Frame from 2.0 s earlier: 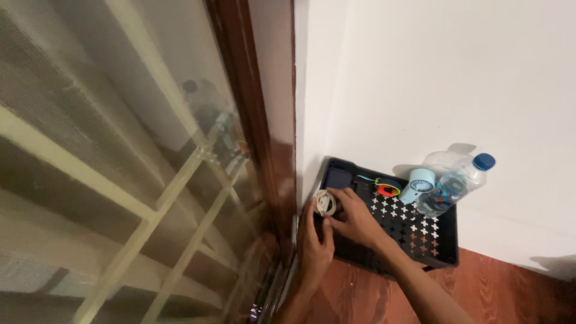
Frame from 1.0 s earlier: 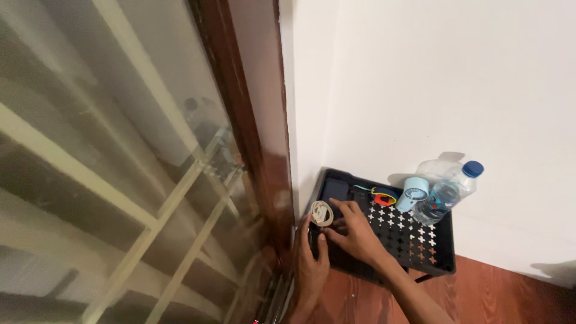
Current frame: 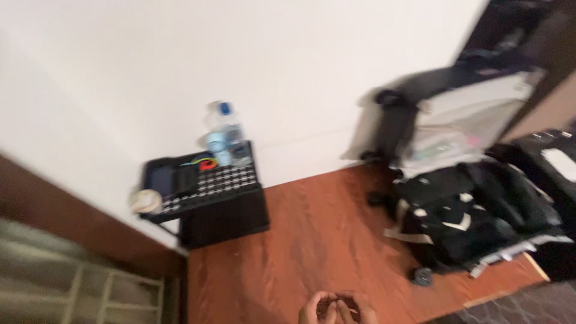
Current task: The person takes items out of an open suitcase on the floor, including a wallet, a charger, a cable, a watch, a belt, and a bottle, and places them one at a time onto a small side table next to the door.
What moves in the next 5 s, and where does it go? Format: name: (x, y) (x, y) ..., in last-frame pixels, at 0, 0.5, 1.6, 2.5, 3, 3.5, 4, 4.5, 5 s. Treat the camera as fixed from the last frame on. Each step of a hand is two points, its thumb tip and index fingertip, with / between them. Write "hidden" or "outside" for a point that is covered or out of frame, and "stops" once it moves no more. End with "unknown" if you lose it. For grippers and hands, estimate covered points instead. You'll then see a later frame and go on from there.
left hand: (334, 301)/(332, 295) (446, 318)/(444, 302) (497, 255)/(496, 237) (514, 158)/(510, 144) (474, 117)/(472, 115) (452, 142)/(449, 143) (452, 137)/(451, 137) (482, 104)/(479, 102) (478, 103)/(471, 100)
right hand: (341, 301)/(339, 293) (450, 320)/(447, 304) (500, 260)/(494, 244) (513, 162)/(504, 150) (502, 99)/(493, 96) (488, 129)/(474, 132) (484, 121)/(480, 125) (495, 115)/(488, 96) (492, 120)/(487, 114)

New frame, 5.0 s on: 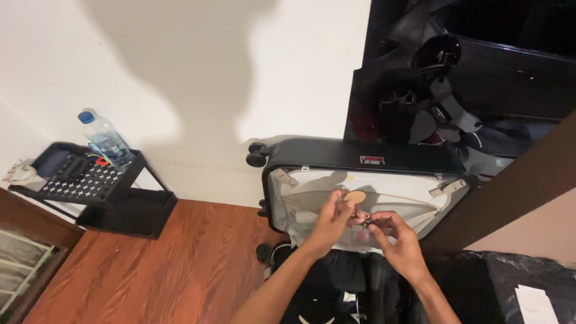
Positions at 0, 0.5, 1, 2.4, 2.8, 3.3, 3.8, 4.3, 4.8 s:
key with round keychain: (360, 209) (343, 236) (333, 279) outside outside (94, 320) (82, 294) (61, 283) (18, 268)
left hand: (350, 202)/(353, 195) (332, 227)/(337, 223) (314, 282)/(311, 274) outside outside (91, 320)/(96, 316) (65, 289)/(76, 281) (45, 289)/(56, 281) (7, 268)/(17, 267)
right hand: (371, 228)/(371, 218) (355, 260)/(358, 246) (348, 284)/(348, 275) outside outside (112, 315)/(112, 300) (109, 288)/(113, 280) (88, 275)/(91, 267) (39, 267)/(41, 259)

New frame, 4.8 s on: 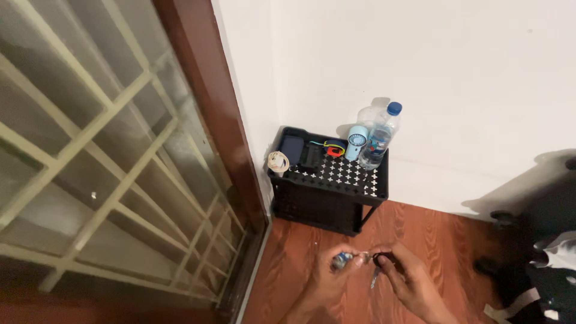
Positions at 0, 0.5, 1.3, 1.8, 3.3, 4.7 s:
key with round keychain: (356, 260) (343, 237) (332, 213) (325, 212) (346, 153) (342, 161)
left hand: (362, 260)/(362, 259) (339, 228)/(347, 223) (328, 218)/(334, 200) (320, 215)/(326, 206) (341, 159)/(341, 149) (339, 170)/(338, 156)
right hand: (380, 262)/(373, 252) (353, 236)/(352, 232) (347, 202)/(345, 199) (332, 213)/(331, 201) (353, 161)/(356, 153) (352, 165)/(350, 161)

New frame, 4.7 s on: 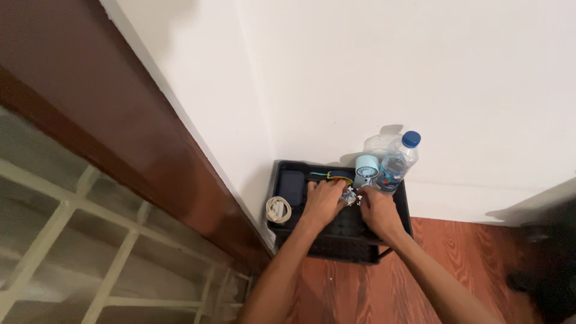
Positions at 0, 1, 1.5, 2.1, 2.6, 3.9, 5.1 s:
key with round keychain: (351, 195) (390, 211) (393, 215) (392, 221) (390, 211) (401, 214) hidden
left hand: (347, 203)/(345, 187) (389, 224)/(388, 208) (385, 217)/(383, 205) (383, 217)/(383, 208) (381, 217)/(383, 200) (398, 244)/(400, 236) outside
right hand: (362, 197)/(359, 192) (394, 200)/(394, 196) (397, 199)/(392, 194) (405, 229)/(402, 225) (394, 233)/(397, 211) (417, 275)/(425, 250) outside

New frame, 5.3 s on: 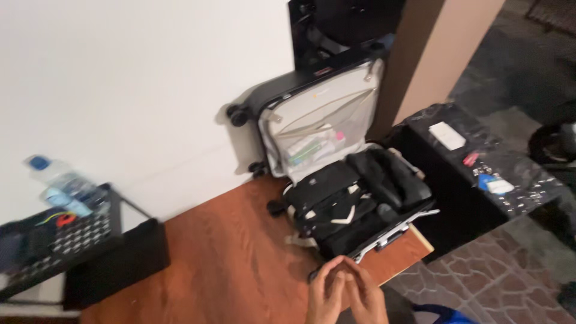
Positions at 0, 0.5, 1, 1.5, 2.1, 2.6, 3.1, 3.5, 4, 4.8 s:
rolled dark belt: hidden (336, 124) (336, 124) (336, 124) (335, 129) (335, 134) (333, 132) (333, 121) (331, 105) (339, 131)
left hand: (342, 277)/(342, 263) (362, 221)/(360, 211) (352, 158)/(349, 150) (330, 119)/(331, 119) (331, 134)/(334, 132) (330, 142)/(333, 141) (330, 141)/(333, 137) (329, 123)/(328, 125) (323, 105)/(324, 110) (337, 126)/(328, 123)
right hand: (348, 279)/(347, 262) (367, 226)/(365, 213) (363, 159)/(361, 150) (338, 105)/(338, 107) (341, 128)/(337, 126) (340, 132)/(339, 131) (337, 133)/(336, 130) (340, 125)/(337, 116) (336, 104)/(337, 91) (360, 134)/(353, 129)

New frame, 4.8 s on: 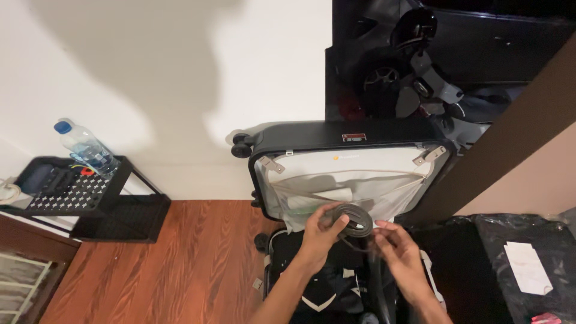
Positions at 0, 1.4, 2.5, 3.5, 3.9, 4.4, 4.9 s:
rolled dark belt: (352, 221) (332, 278) (292, 296) (258, 303) (223, 301) outside outside
left hand: (345, 219)/(342, 206) (305, 267)/(310, 257) (281, 285)/(286, 273) (237, 292)/(235, 299) (207, 311)/(208, 292) outside/(132, 308) outside
right hand: (377, 238)/(375, 225) (335, 276)/(336, 261) (291, 294)/(296, 278) (266, 307)/(270, 289) (230, 309)/(237, 295) (161, 322)/(167, 300) outside/(103, 323)

